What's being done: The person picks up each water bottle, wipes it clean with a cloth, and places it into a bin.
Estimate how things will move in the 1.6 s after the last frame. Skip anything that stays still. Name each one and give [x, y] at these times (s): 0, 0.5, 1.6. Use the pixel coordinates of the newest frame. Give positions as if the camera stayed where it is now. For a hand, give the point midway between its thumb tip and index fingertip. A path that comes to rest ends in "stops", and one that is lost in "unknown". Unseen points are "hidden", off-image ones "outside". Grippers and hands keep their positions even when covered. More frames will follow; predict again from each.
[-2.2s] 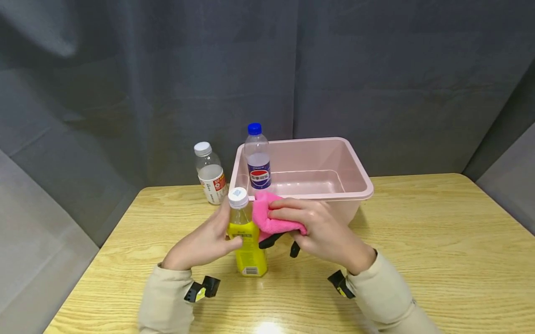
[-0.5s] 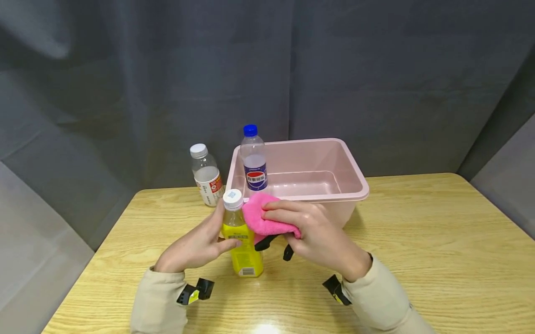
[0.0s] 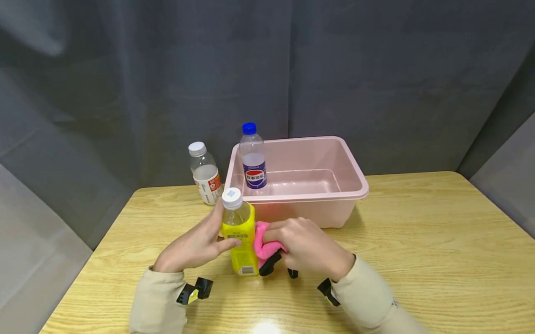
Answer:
pink cloth with black trim: [267, 245] [270, 259] [269, 235]
right hand: [288, 247] [285, 252] [286, 231]

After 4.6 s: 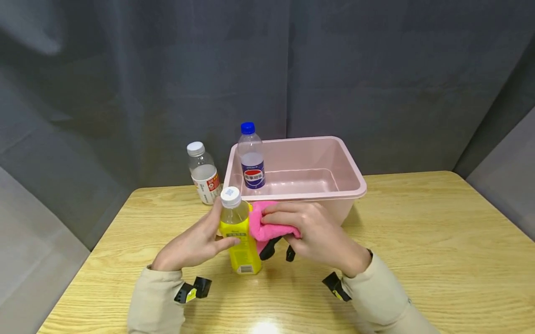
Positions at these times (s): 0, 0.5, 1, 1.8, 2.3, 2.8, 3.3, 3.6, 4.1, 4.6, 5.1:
pink cloth with black trim: [267, 225] [263, 215] [266, 253] [268, 230] [273, 229] [279, 218] [277, 215] [269, 218] [269, 228] [270, 257] [268, 234]
left hand: [246, 210] [247, 211] [247, 212] [246, 210] [257, 203] [251, 206] [242, 206] [246, 208] [249, 198] stops
right hand: [284, 222] [283, 217] [285, 253] [287, 229] [294, 224] [300, 214] [298, 212] [291, 219] [287, 230] [287, 253] [286, 229]

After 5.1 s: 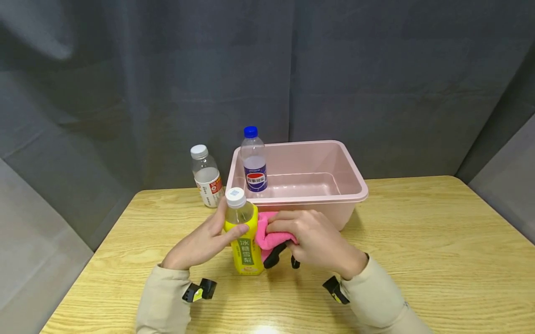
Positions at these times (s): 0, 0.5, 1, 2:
pink cloth with black trim: [270, 237] [267, 215] [270, 226] [271, 224]
right hand: [288, 232] [287, 214] [289, 231] [289, 221]

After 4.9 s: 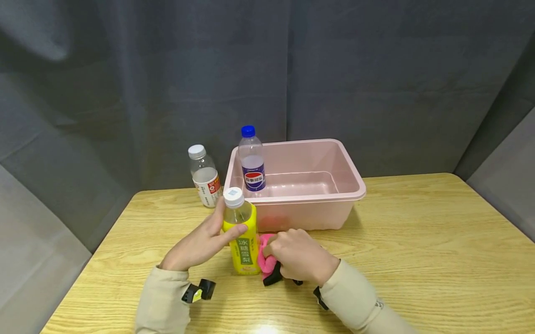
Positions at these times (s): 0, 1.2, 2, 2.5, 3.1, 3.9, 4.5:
pink cloth with black trim: [268, 256] [262, 212] [269, 255] [269, 239] [269, 224] [273, 222] [275, 218]
right hand: [287, 256] [280, 213] [289, 257] [285, 237] [289, 224] [297, 221] [299, 216]

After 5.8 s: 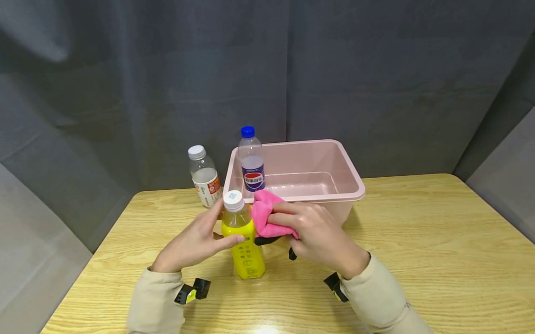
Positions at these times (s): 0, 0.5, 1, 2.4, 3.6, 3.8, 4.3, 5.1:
pink cloth with black trim: [269, 217] [270, 256] [270, 245] [271, 257] [269, 233] [270, 249] [270, 255] [268, 221]
right hand: [287, 222] [289, 256] [285, 242] [287, 254] [286, 232] [287, 248] [286, 250] [286, 221]

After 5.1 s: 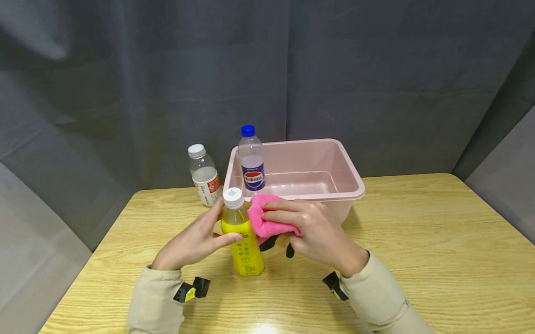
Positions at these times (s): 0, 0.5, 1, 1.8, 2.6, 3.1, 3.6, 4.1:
pink cloth with black trim: [268, 220] [270, 259] [271, 255] [268, 222] [270, 262] [268, 220] stops
right hand: [286, 220] [286, 251] [286, 249] [286, 223] [288, 256] [286, 220] stops

